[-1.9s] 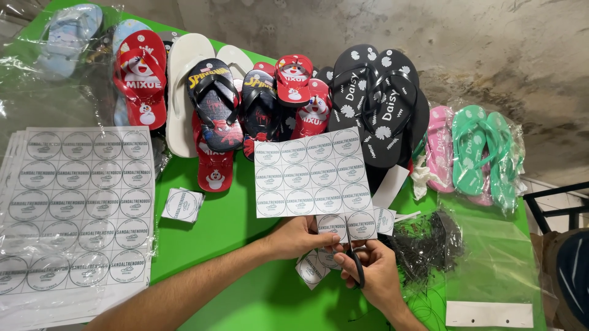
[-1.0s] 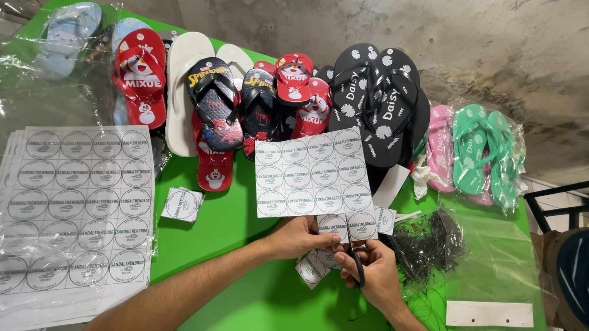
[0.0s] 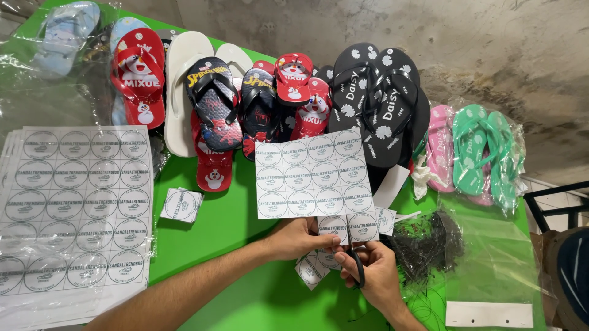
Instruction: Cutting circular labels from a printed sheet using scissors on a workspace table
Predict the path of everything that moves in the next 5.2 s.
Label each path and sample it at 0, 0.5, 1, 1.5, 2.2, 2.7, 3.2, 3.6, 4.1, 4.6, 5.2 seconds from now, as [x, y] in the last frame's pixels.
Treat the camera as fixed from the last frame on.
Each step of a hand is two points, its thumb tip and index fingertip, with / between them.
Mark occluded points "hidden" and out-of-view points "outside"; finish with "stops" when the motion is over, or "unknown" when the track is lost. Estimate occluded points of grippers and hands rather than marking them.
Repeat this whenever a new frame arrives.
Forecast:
printed label sheet: [313, 177] [312, 176] [306, 171] [299, 165] [324, 196] [331, 204] [367, 216] [360, 178] [339, 155] [345, 161] [346, 162]
black-handled scissors: [354, 256] [354, 255] [351, 260] [359, 263] [382, 242] [395, 245] [416, 279] [407, 247] [357, 259] [352, 260] [351, 259]
single square paper label: [333, 229] [333, 230] [330, 253] stops
left hand: [339, 239]/[337, 251] [339, 243]/[339, 247] [331, 229]/[341, 219] [322, 210]/[331, 214] [318, 235]/[328, 236] [320, 241]/[336, 236] [322, 245]/[309, 235] [324, 228]/[311, 227] [324, 220]/[330, 187] [320, 223]/[331, 190] [319, 223]/[331, 191]
right hand: [338, 256]/[342, 251] [336, 258]/[343, 254] [333, 264]/[343, 254] [339, 268]/[349, 255] [360, 243]/[372, 232] [375, 243]/[390, 235] [394, 261]/[417, 262] [386, 240]/[402, 233] [339, 268]/[344, 261] [335, 269]/[339, 268] [336, 267]/[338, 265]

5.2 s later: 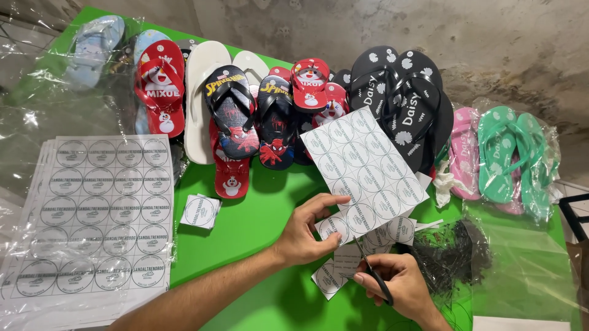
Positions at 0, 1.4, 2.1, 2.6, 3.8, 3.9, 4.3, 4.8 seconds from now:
left hand: [336, 232]/[349, 199] [337, 234]/[349, 201] [338, 234]/[350, 201] [337, 233]/[350, 201] [345, 237]/[351, 202] [345, 237]/[352, 204] [345, 239]/[353, 217] [344, 241]/[357, 219]

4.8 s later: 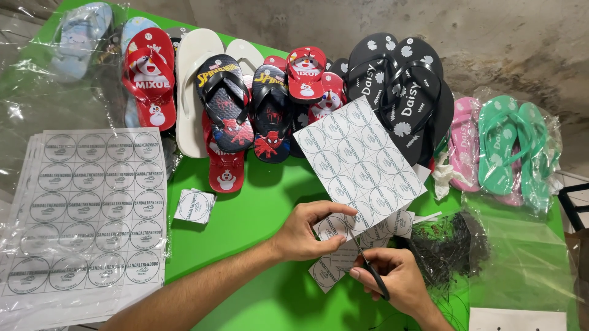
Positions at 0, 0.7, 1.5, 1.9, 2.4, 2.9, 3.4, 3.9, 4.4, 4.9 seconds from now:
printed label sheet: [360, 163] [363, 166] [363, 167] [361, 166] [362, 167] [363, 168] [366, 169] stops

